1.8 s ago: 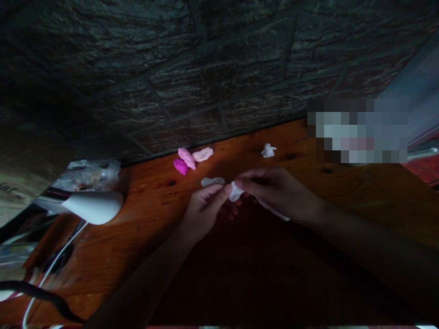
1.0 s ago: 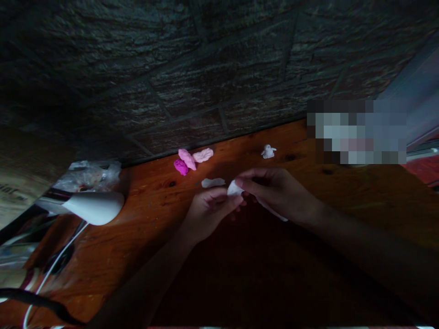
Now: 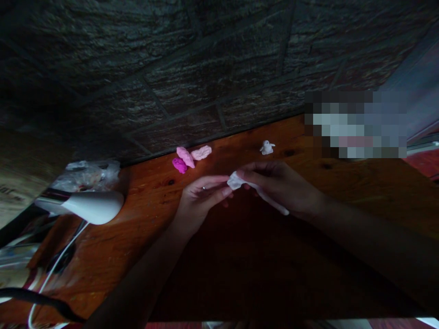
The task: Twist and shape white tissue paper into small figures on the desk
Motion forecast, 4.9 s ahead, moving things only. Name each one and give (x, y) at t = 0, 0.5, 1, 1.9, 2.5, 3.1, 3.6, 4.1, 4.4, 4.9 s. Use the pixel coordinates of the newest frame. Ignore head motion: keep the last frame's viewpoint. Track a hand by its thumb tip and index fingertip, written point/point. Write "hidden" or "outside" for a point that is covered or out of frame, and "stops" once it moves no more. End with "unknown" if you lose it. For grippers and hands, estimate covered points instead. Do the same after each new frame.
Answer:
white oval tissue piece: (235, 181) (235, 180) (235, 177) (234, 176) (228, 175) (231, 189) (231, 189) (232, 190) (234, 195) (228, 186)
long white tissue strip: (272, 202) (268, 203) (266, 202) (264, 201) (261, 197) hidden hidden hidden hidden (259, 194)
left hand: (232, 191)/(228, 177) (233, 190)/(227, 179) (231, 186)/(227, 179) (232, 184)/(234, 187) (226, 181)/(227, 183) (232, 187)/(232, 183) (233, 186)/(232, 182) (233, 188)/(232, 185) (239, 191)/(239, 191) (230, 182)/(227, 179)
right hand: (236, 171)/(234, 178) (232, 182)/(229, 180) (232, 182)/(230, 178) (230, 180)/(230, 176) (234, 181)/(230, 176) (231, 190)/(228, 191) (232, 185)/(228, 185) (235, 187)/(230, 187) (233, 191)/(233, 191) (236, 172)/(237, 173)

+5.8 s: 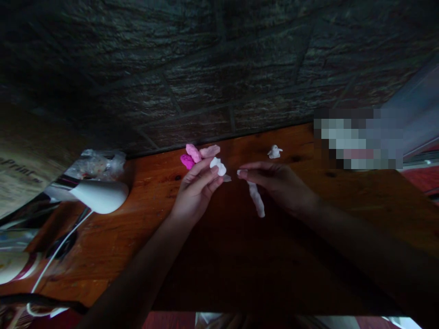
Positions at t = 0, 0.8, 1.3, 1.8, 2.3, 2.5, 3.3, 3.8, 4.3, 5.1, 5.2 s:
white oval tissue piece: (218, 166) (219, 173) (239, 182) (238, 185) (237, 182) (236, 184) (236, 177) (236, 180) (234, 180) (238, 185) (237, 184)
long white tissue strip: (256, 196) (221, 198) stops
left hand: (219, 170)/(213, 159) (222, 171)/(219, 167) (240, 184)/(236, 173) (242, 187)/(236, 184) (236, 181)/(231, 175) (236, 180)/(230, 177) (239, 182)/(236, 187) (242, 187)/(240, 190) (238, 188)/(237, 182) (236, 184)/(236, 183) (236, 185)/(236, 183)
right hand: (239, 173)/(239, 171) (232, 184)/(230, 169) (242, 183)/(238, 176) (240, 182)/(239, 175) (238, 190)/(234, 180) (237, 189)/(235, 184) (237, 185)/(235, 185) (239, 183)/(236, 183) (238, 185)/(232, 185) (238, 189)/(233, 192) (238, 189)/(234, 193)

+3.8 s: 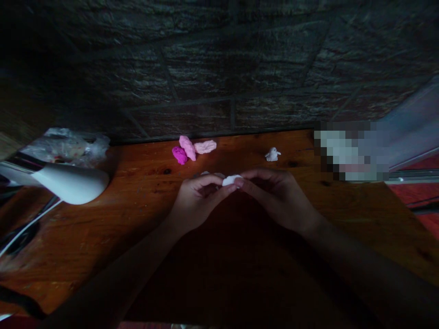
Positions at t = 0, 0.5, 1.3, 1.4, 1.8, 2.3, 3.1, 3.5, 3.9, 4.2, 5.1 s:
white oval tissue piece: (232, 180) (230, 179) (233, 186) (232, 184) (229, 182) (237, 171) (247, 175) (246, 174) (244, 173) stops
short white tissue strip: (206, 173) (206, 173) (206, 173) (206, 173) (206, 173) (206, 173) (215, 171) (232, 180) (227, 185) (228, 186) (221, 194)
left hand: (237, 188)/(235, 191) (232, 189)/(232, 182) (230, 184)/(230, 183) (231, 184)/(231, 183) (232, 185)/(232, 185) (215, 173)/(214, 165) (217, 174)/(221, 171) (228, 187)/(232, 184) (231, 194)/(231, 183) (230, 194)/(231, 182) (231, 195)/(237, 193)
right hand: (235, 183)/(231, 183) (233, 185)/(226, 185) (232, 190)/(227, 192) (233, 189)/(227, 193) (233, 191)/(228, 191) (239, 180)/(236, 175) (252, 175)/(247, 174) (242, 185)/(235, 168) (237, 191)/(230, 180) (239, 193)/(231, 183) (235, 197)/(234, 192)

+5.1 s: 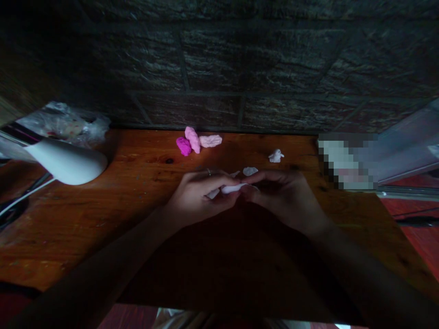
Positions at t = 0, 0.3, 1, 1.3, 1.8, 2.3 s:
short white tissue strip: (233, 188) (221, 178) hidden hidden hidden hidden
small white tissue piece: hidden (258, 168) (236, 180) (240, 178) (238, 180) (244, 184)
left hand: (237, 192)/(243, 190) (222, 179)/(220, 178) (232, 176)/(237, 168) (239, 181)/(241, 167) (242, 184)/(246, 175) (243, 184)/(250, 180)
right hand: (241, 193)/(241, 189) (263, 166)/(266, 162) (238, 185)/(241, 177) (238, 188)/(240, 177) (238, 189)/(238, 180) (243, 190)/(230, 179)

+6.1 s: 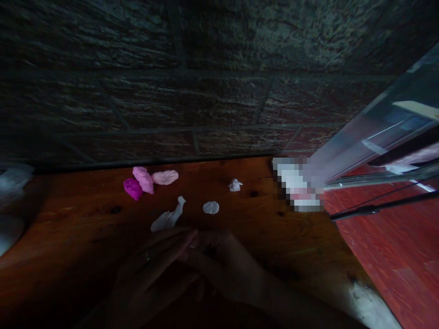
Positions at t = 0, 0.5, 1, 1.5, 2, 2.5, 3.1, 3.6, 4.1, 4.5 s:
small white tissue piece: (192, 245) (183, 244) (176, 245) (188, 244) (189, 251) (194, 241) (185, 241) (182, 245) (182, 253) (184, 237)
left hand: (188, 266)/(198, 239) (180, 246)/(189, 242) (170, 242)/(181, 242) (179, 243)/(187, 222) (180, 247)/(187, 235) (184, 250)/(189, 232) (183, 239)/(186, 253) (179, 239)/(180, 254) (183, 241)/(180, 255) (185, 244)/(185, 260)
right hand: (173, 255)/(173, 276) (186, 237)/(167, 262) (172, 258)/(177, 271) (179, 256)/(177, 248) (182, 263)/(173, 262) (180, 251)/(175, 259) (181, 244)/(177, 237) (178, 252)/(181, 233) (177, 257)/(180, 236) (180, 247)/(179, 248)

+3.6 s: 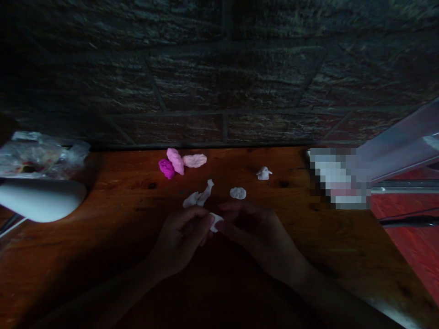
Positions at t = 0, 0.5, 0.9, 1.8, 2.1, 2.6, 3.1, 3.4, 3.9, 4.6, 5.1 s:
left hand: (211, 217)/(211, 231) (214, 219)/(212, 232) (216, 222)/(215, 237) (214, 219)/(213, 233) (214, 222)/(209, 238) (213, 218)/(212, 231) (214, 219)/(214, 227) (213, 215)/(213, 226) (217, 226)/(217, 230) (217, 223)/(219, 225) (218, 222)/(218, 224)
right hand: (214, 226)/(214, 212) (213, 232)/(212, 214) (217, 223)/(214, 224) (219, 222)/(215, 223) (219, 222)/(214, 227) (216, 225)/(211, 219) (214, 232)/(216, 212) (217, 227)/(217, 210) (212, 234)/(212, 229) (218, 230)/(215, 223) (220, 226)/(214, 227)

